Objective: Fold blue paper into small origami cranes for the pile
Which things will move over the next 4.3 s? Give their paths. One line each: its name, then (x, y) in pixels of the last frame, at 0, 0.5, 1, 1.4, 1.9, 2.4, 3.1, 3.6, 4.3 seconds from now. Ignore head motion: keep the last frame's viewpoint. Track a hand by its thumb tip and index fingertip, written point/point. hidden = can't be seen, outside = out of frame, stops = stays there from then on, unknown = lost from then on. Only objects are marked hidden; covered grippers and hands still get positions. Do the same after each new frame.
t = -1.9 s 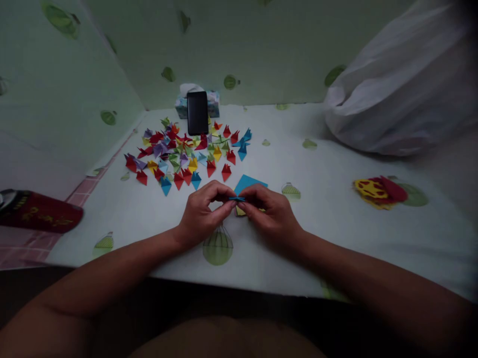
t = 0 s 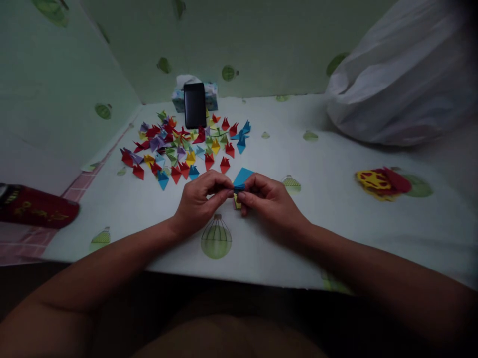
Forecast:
left hand: (233, 191)/(232, 191) (234, 192)/(230, 185) (239, 194)/(236, 186) (235, 189)/(232, 186) (239, 198)/(236, 196) (238, 199)/(238, 196) (239, 198)/(238, 197) (240, 198)/(239, 197) (234, 190)/(233, 190)

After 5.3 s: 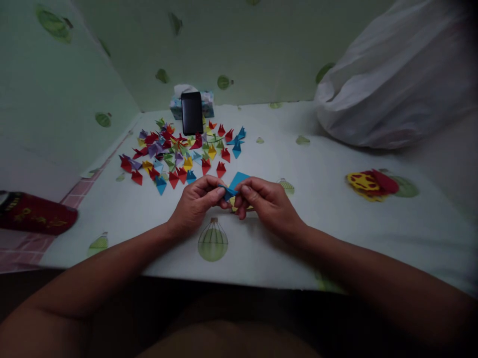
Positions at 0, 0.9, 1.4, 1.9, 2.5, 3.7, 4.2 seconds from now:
small partly folded blue paper crane: (230, 193) (230, 198) (231, 194) (235, 204) (233, 195) stops
left hand: (226, 191)/(224, 190) (233, 201)/(231, 200) (231, 195)/(230, 197) (237, 208)/(233, 213) (232, 194)/(230, 198) stops
right hand: (238, 187)/(237, 198) (233, 202)/(241, 213) (234, 198)/(242, 208) (232, 196)/(242, 205) (234, 192)/(241, 199) (235, 197)/(238, 203) (234, 199)/(236, 194)

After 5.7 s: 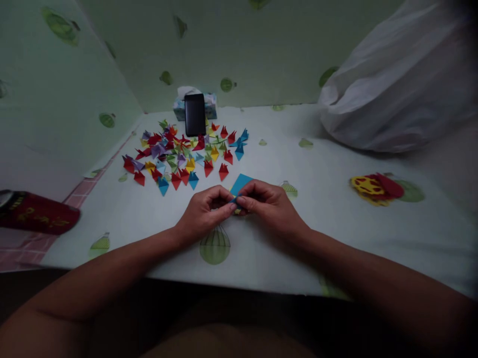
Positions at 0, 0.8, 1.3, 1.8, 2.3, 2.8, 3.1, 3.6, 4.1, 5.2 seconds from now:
left hand: (240, 208)/(234, 206) (234, 197)/(232, 193) (234, 198)/(229, 195) (233, 199)/(231, 200) (233, 199)/(233, 201) (231, 199)/(231, 199) (233, 200)/(230, 200) (234, 202)/(234, 202) (231, 201)/(231, 201) (238, 205)/(235, 205)
right hand: (234, 199)/(242, 204) (238, 192)/(237, 191) (238, 197)/(245, 199) (238, 198)/(239, 203) (239, 197)/(239, 202) (240, 197)/(242, 199) (238, 198)/(241, 199) (238, 199)/(239, 203) (237, 200)/(240, 201) (236, 205)/(244, 203)

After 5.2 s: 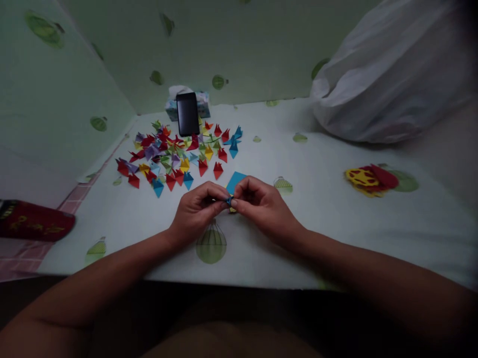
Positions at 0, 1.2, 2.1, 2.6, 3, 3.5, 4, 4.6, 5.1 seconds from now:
left hand: (231, 203)/(229, 203) (224, 196)/(222, 197) (227, 194)/(223, 195) (228, 195)/(225, 193) (225, 192)/(226, 195) (225, 201)/(226, 191) (228, 200)/(222, 192) (233, 206)/(228, 197) (234, 208)/(231, 196)
right hand: (229, 203)/(238, 201) (226, 202)/(227, 201) (231, 201)/(233, 203) (231, 201)/(233, 198) (234, 201)/(231, 202) (231, 201)/(230, 201) (229, 200)/(229, 199) (231, 195)/(235, 202) (232, 192)/(237, 200)

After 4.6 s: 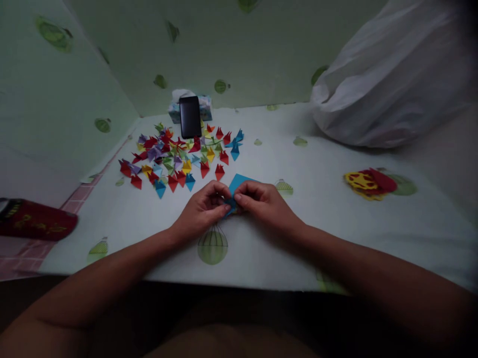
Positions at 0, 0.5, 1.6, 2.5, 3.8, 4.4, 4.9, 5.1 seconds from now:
small partly folded blue paper crane: (231, 205) (233, 203) (227, 194) (226, 193) (224, 194) (228, 202) (226, 197) (224, 195)
left hand: (235, 207)/(229, 198) (236, 210)/(233, 198) (227, 200)/(229, 194) (225, 196)/(226, 194) (225, 197)/(226, 194) (224, 203)/(232, 198) (223, 200)/(229, 197) (222, 199)/(227, 194)

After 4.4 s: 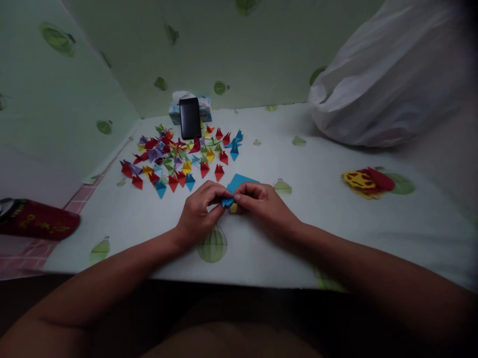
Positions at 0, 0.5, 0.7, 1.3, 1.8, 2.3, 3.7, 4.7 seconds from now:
right hand: (232, 196)/(236, 204) (229, 197)/(230, 198) (229, 199)/(227, 199) (230, 201)/(222, 201) (231, 197)/(228, 197) (228, 200)/(235, 196) (228, 199)/(234, 201) (232, 196)/(236, 201)

